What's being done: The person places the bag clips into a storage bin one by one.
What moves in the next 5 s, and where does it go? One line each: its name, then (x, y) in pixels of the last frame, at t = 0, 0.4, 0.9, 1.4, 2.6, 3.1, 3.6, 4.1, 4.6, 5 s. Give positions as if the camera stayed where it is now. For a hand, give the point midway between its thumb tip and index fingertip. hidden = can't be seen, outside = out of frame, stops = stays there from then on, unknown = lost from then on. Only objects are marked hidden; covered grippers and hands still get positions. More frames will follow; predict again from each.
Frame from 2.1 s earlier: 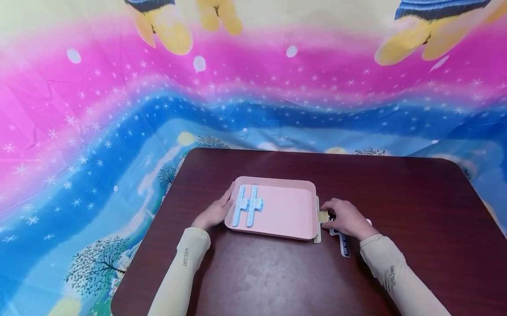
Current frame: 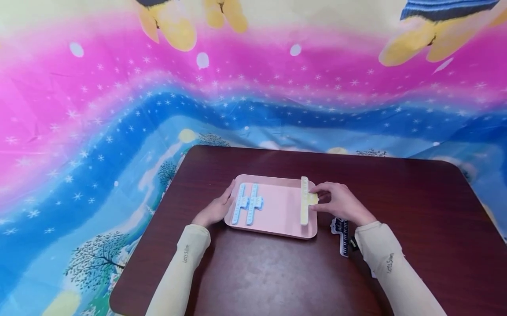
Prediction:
yellow piano-pattern bag clip: (307, 200) (297, 195) (286, 194) (277, 195) (268, 198) (269, 200) (269, 203) stops
right hand: (314, 201) (304, 197) (293, 196) (284, 197) (276, 201) (276, 202) (276, 205) (274, 206) stops

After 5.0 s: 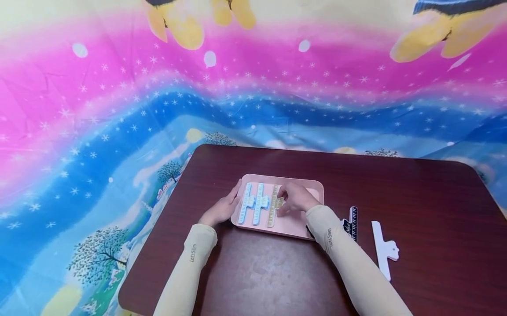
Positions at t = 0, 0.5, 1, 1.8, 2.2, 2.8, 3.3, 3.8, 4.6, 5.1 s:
black piano-pattern bag clip: (352, 227) (352, 227) (352, 227) (358, 233) (359, 233) (356, 231) (355, 216) (356, 213) (356, 209) (353, 207)
right hand: (280, 208) (292, 198) (333, 208) (344, 231) (343, 231) (343, 219) (347, 211) (348, 205) (352, 199) (351, 197)

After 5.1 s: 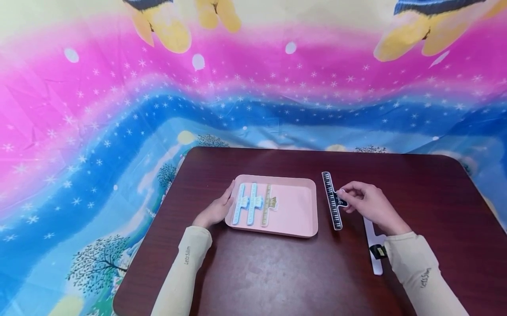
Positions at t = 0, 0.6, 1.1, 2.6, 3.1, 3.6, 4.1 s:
black piano-pattern bag clip: (333, 201) (329, 198) (326, 198) (304, 194) (293, 195) (285, 196) (282, 197)
right hand: (341, 194) (338, 193) (334, 193) (312, 191) (302, 191) (293, 191) (288, 192)

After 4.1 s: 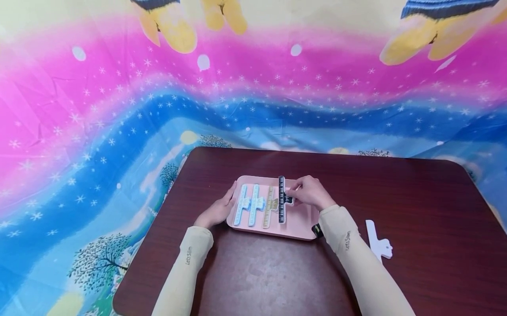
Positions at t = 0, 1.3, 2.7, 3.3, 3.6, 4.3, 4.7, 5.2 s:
red bag clip with white back: (378, 247) (378, 247) (378, 247) (378, 247) (378, 247) (381, 247) (379, 239) (376, 224)
right hand: (291, 194) (291, 202) (308, 192) (367, 216) (383, 235) (385, 248) (383, 241) (379, 224)

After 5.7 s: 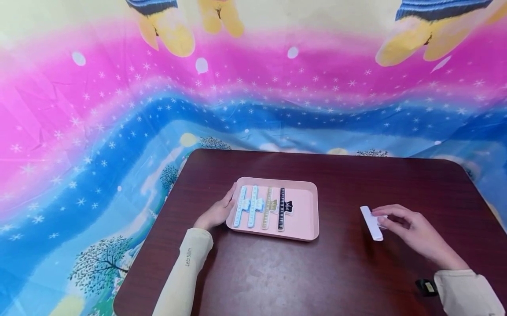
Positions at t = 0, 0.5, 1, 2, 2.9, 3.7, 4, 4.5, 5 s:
red bag clip with white back: (372, 223) (372, 218) (374, 208) (378, 209) (373, 211) (358, 211) (345, 208) (326, 204) (311, 203)
right hand: (380, 216) (379, 216) (384, 210) (388, 209) (385, 210) (369, 208) (357, 205) (336, 200) (321, 199)

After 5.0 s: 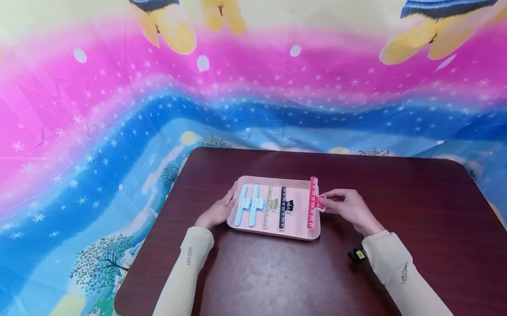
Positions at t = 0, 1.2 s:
red bag clip with white back: (314, 203) (304, 212)

